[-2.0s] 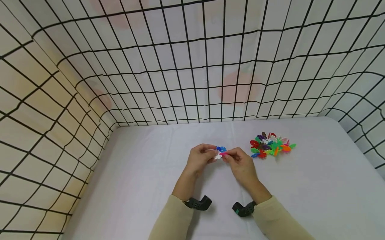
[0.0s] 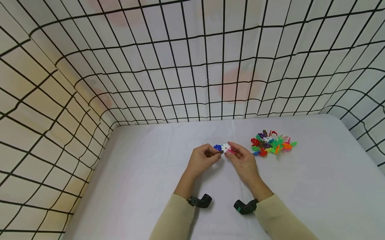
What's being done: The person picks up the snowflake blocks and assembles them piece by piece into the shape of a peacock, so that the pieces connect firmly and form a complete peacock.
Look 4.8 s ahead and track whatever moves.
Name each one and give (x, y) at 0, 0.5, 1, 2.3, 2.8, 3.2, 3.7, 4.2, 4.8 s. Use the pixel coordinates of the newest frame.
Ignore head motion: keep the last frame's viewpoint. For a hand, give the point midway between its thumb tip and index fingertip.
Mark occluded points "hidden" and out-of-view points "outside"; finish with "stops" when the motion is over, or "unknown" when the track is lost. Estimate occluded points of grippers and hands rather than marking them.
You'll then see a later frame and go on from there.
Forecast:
small white, pink and blue snowflake block cluster: (224, 148) (225, 150) (226, 150) (225, 154) stops
brown snowflake block: (221, 153) (221, 154) (223, 154) (223, 161) (224, 161) (223, 162) (225, 161) (223, 163) (222, 164)

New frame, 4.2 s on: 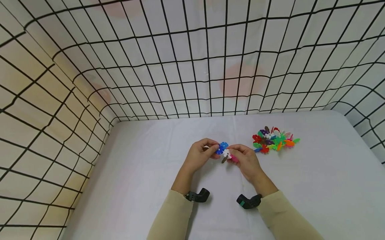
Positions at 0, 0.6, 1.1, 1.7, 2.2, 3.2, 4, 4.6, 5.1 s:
brown snowflake block: (224, 160) (223, 161) (225, 161) (224, 161) (223, 160) (220, 158) (225, 158) (225, 157) (230, 156)
right hand: (230, 148) (230, 149) (231, 149) (230, 148) (229, 148) (229, 148) (231, 148) (232, 147) (237, 144)

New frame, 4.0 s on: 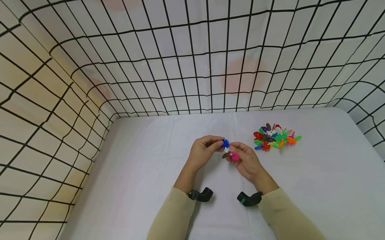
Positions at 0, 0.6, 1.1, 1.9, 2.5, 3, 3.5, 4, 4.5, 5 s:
right hand: (232, 145) (233, 144) (239, 142) (236, 141) (234, 140) (230, 142) (229, 143) (228, 145) (233, 141) (234, 141)

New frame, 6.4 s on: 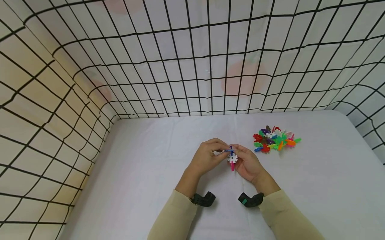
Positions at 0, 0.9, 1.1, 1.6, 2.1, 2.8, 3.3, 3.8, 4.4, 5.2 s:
small white, pink and blue snowflake block cluster: (232, 159) (232, 158) (232, 158) (235, 155) (236, 150) (233, 152) (230, 147) stops
light blue snowflake block: (227, 151) (227, 149) (227, 149) (221, 142) (219, 146) (216, 150) (213, 147) stops
brown snowflake block: hidden (226, 158) (226, 158) (227, 153) (229, 144) (226, 148) (223, 143) stops
left hand: (232, 152) (231, 151) (231, 150) (226, 143) (225, 153) (230, 153) (228, 150) stops
right hand: (233, 146) (234, 146) (234, 145) (236, 143) (243, 140) (247, 139) (241, 140) stops

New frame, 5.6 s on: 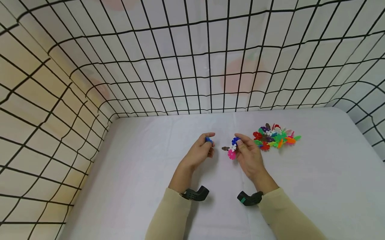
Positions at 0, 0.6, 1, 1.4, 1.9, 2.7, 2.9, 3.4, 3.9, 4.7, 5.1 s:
small white, pink and blue snowflake block cluster: (233, 148) (232, 153) (233, 154) (235, 153) (284, 134) (306, 140) (305, 141) (295, 141) (286, 142) (268, 146) (256, 142)
large multicolored snowflake block peacock body: (274, 137) (274, 137) (274, 137) (274, 137) (274, 137) (280, 137) (268, 140) (241, 140) (247, 145) (232, 148) (224, 143)
light blue snowflake block: (208, 140) (226, 143) (228, 145) (227, 145) (275, 122) (299, 129) (297, 129) (288, 130) (279, 132) (258, 140) (247, 137)
brown snowflake block: (226, 149) (227, 158) (228, 161) (229, 158) (254, 152) (296, 143) (295, 144) (287, 145) (279, 146) (264, 152) hidden
left hand: (217, 138) (227, 143) (230, 146) (233, 143) (249, 143) (271, 133) (259, 135) (232, 127) (241, 140) (234, 147) (224, 142)
right hand: (239, 137) (234, 142) (234, 144) (238, 141) (289, 121) (314, 127) (312, 128) (301, 129) (291, 130) (268, 135) (258, 133)

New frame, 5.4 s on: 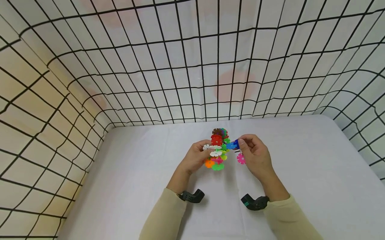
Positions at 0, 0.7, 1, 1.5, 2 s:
large multicolored snowflake block peacock body: (218, 149) (220, 150) (222, 149) (210, 139) (223, 142)
left hand: (219, 148) (219, 149) (221, 148) (214, 140) (231, 149)
right hand: (241, 140) (233, 146) (234, 143) (230, 145) (241, 144)

